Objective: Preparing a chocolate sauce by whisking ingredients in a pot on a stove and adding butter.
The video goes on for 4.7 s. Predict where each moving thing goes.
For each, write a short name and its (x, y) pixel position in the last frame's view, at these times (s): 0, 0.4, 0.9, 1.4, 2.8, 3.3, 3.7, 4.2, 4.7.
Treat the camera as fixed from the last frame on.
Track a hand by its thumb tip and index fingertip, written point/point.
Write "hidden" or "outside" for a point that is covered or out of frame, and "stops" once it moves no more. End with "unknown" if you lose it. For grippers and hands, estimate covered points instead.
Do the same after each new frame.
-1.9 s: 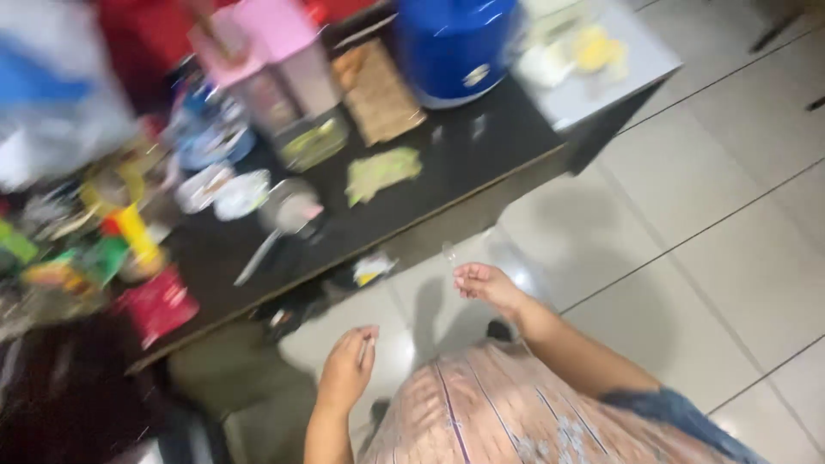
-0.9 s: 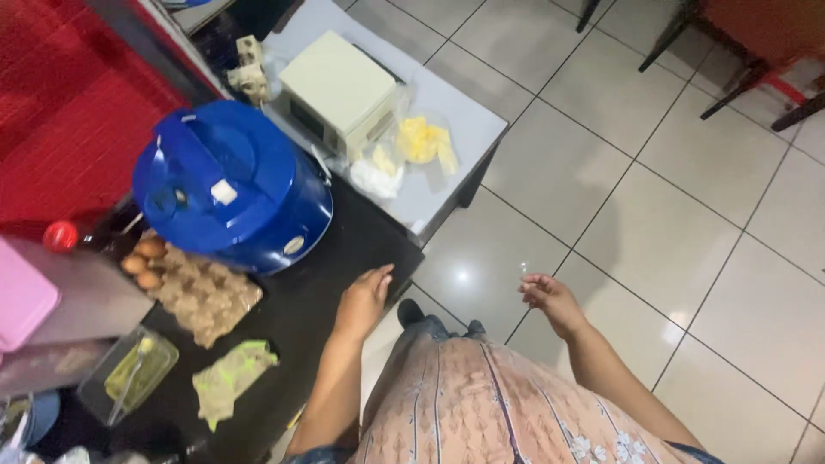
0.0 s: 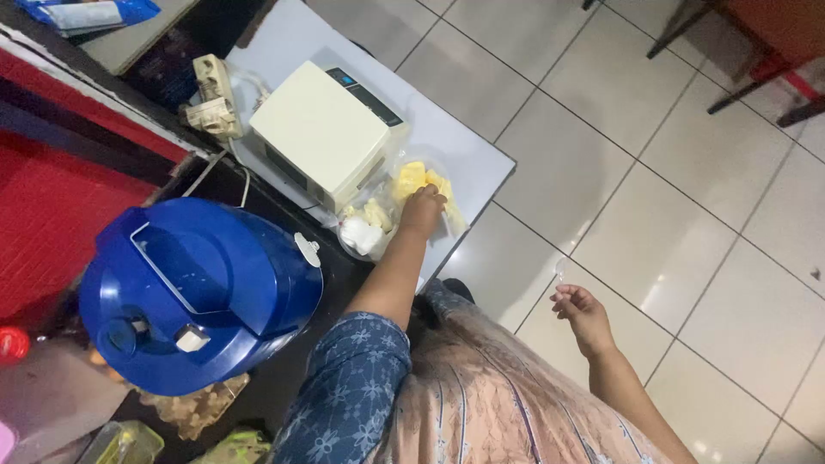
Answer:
small clear plastic spoon: (559, 281) (525, 263) (488, 245) hidden hidden hidden hidden hidden hidden
flat plastic bag of butter: (446, 204) (432, 232) (438, 199) (423, 231) outside outside (299, 389) (293, 371) (221, 400)
left hand: (440, 206)/(446, 202) (419, 225)/(419, 216) (422, 208)/(423, 195) (407, 222)/(405, 213) outside outside (273, 396)/(276, 393) (257, 416)/(234, 398) outside
right hand: (562, 297)/(560, 289) (565, 285)/(564, 282) (488, 243)/(495, 243) (494, 236)/(497, 238) outside outside (334, 370)/(349, 379) (358, 341)/(342, 340) (294, 361)/(303, 347)

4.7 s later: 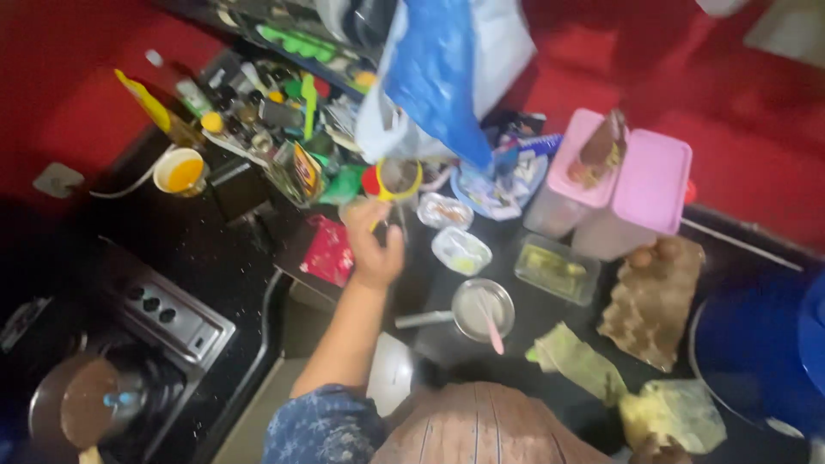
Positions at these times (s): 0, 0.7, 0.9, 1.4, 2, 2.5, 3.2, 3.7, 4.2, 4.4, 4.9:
small clear plastic spoon: hidden (559, 338) (538, 316) (517, 305) (528, 327) stops
flat plastic bag of butter: (673, 415) (673, 415) (673, 415) (673, 415) (673, 415) (655, 417) (673, 423) (677, 420) (655, 429) (665, 433) (681, 431)
white plastic dough scraper: hidden outside (363, 21) (258, 124) outside outside (616, 440) (615, 431) (604, 436) (614, 448) (625, 436)
left hand: (396, 226)/(384, 212) outside outside (297, 226)/(304, 218) (563, 424)/(574, 413) (621, 446)/(638, 421) outside/(627, 448) outside/(624, 448) outside/(606, 442) outside/(623, 456) outside/(626, 453)
right hand: (655, 429)/(674, 435) (542, 348)/(551, 341) (531, 331)/(540, 324) (511, 332)/(530, 315) outside outside outside/(641, 441) (631, 456)/(638, 432) outside/(642, 454) outside/(639, 452) (643, 462)/(655, 442)

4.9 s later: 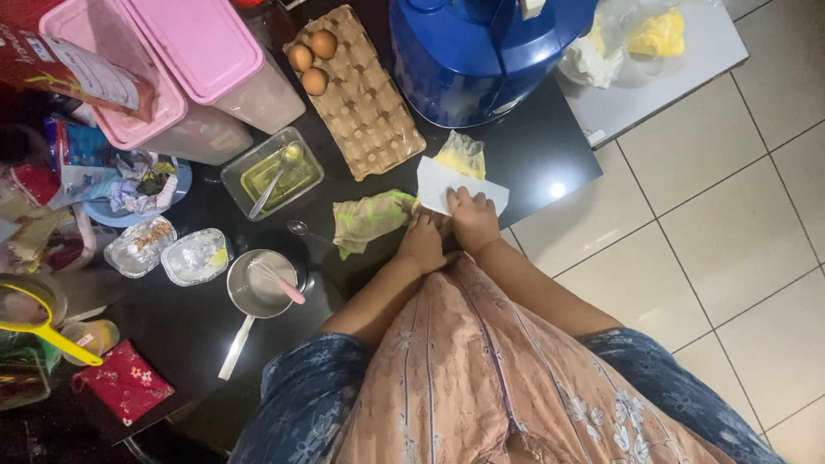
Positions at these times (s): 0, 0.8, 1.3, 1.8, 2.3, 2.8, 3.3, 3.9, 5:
flat plastic bag of butter: (459, 161) (453, 155) (447, 155) (426, 194) (436, 211) (415, 268) (275, 410) outside outside
white plastic dough scraper: (459, 189) (460, 189) (462, 178) (532, 184) (523, 196) (403, 267) stops
left hand: (459, 255)/(453, 213) (447, 254)/(443, 217) (449, 242)/(444, 211) (414, 183)/(395, 167) (422, 204)/(424, 201) (391, 275)/(396, 264) (255, 438)/(260, 432) outside outside
right hand: (460, 210)/(452, 190) (461, 218)/(450, 194) (468, 206)/(455, 182) (531, 205)/(535, 200) (530, 204)/(546, 194) (451, 283)/(439, 268) (315, 416)/(295, 406) outside outside

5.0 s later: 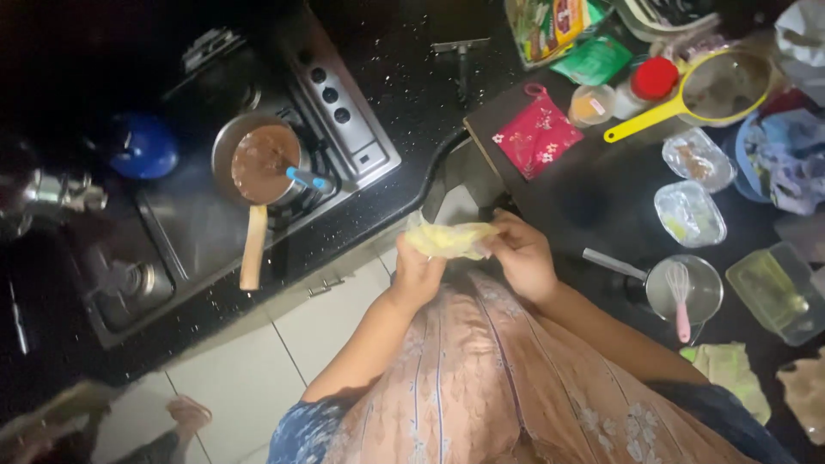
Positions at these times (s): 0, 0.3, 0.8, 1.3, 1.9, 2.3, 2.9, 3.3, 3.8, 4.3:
small clear plastic spoon: (675, 345) (675, 345) (675, 345) (634, 311) (552, 244) (400, 225) (350, 238) (340, 242) (322, 236) (276, 136)
flat plastic bag of butter: (450, 240) (434, 223) (450, 216) (478, 226) (431, 219) (365, 232) (322, 248) (315, 256) (307, 256) (283, 277)
left hand: (446, 250)/(446, 236) (420, 230)/(413, 215) (443, 219)/(437, 203) (464, 227)/(468, 209) (420, 226)/(426, 208) (353, 242)/(356, 214) (316, 261)/(309, 223) (308, 262)/(295, 225) (298, 262)/(292, 237) (266, 282)/(266, 265)
right hand: (488, 241)/(485, 240) (532, 240)/(540, 226) (680, 348)/(697, 347) (666, 351)/(664, 362) (565, 254)/(561, 247) (407, 227)/(405, 222) (354, 237)/(353, 237) (345, 235)/(344, 243) (328, 229)/(330, 237) (300, 144)/(291, 139)

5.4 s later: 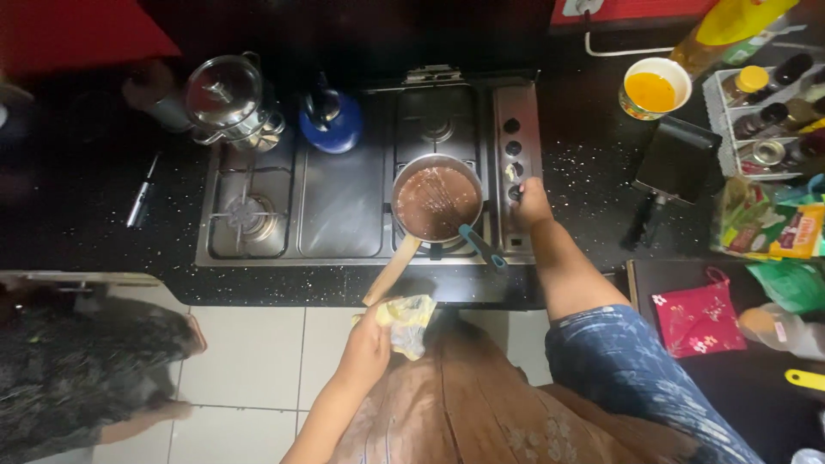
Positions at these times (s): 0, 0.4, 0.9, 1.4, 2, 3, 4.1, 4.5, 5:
small clear plastic spoon: (516, 177) (513, 167) (517, 156) (466, 214) (464, 223) (464, 215) (418, 251) (413, 256) (425, 252)
flat plastic bag of butter: (407, 322) (409, 316) (405, 315) (403, 320) (400, 329) (394, 327) (396, 276) stops
left hand: (388, 322)/(392, 300) (388, 313)/(394, 295) (385, 313)/(389, 291) (385, 314)/(391, 295) (382, 323)/(386, 303) (378, 320)/(380, 299) (386, 269)/(393, 243) (392, 270)/(397, 239) (412, 279)/(394, 238)
right hand: (513, 200)/(525, 187) (518, 183)/(524, 178) (517, 172)/(529, 173) (487, 227)/(480, 220) (485, 228)/(480, 225) (489, 227)/(484, 225) (438, 249)/(440, 246) (428, 256)/(433, 254) (440, 248)/(441, 261)

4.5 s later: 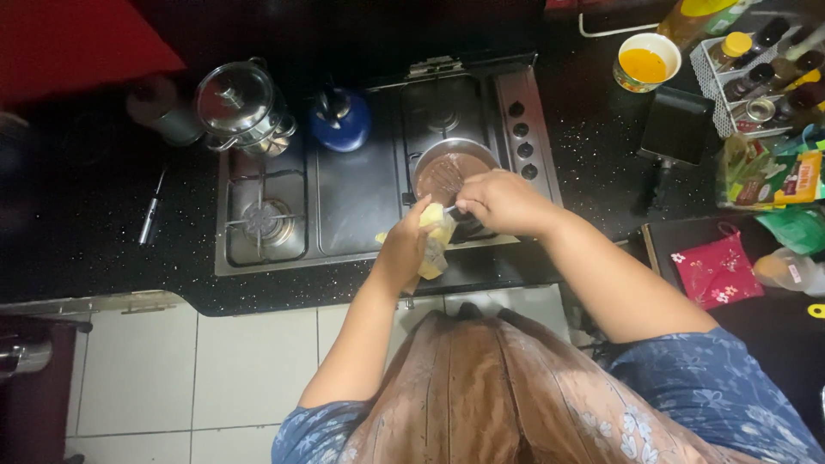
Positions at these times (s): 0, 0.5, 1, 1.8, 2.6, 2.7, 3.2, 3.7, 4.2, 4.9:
small clear plastic spoon: (447, 209) (453, 212) (457, 218) (454, 219) (452, 216) (452, 215) (455, 203) (533, 198) (744, 454) outside
flat plastic bag of butter: (433, 236) (435, 235) (433, 243) (431, 251) (433, 248) (433, 249) (427, 242) (443, 226) (686, 375) outside
left hand: (427, 226)/(430, 196) (444, 236)/(425, 198) (442, 236)/(424, 213) (422, 225)/(421, 223) (426, 215)/(425, 224) (426, 218)/(424, 222) (410, 212)/(409, 217) (443, 208)/(443, 178) (675, 378)/(726, 344) outside
right hand: (463, 207)/(466, 206) (468, 207)/(469, 220) (472, 212)/(473, 223) (474, 213)/(475, 224) (474, 212)/(475, 224) (473, 211)/(474, 224) (476, 203)/(474, 214) (559, 212)/(547, 222) outside outside

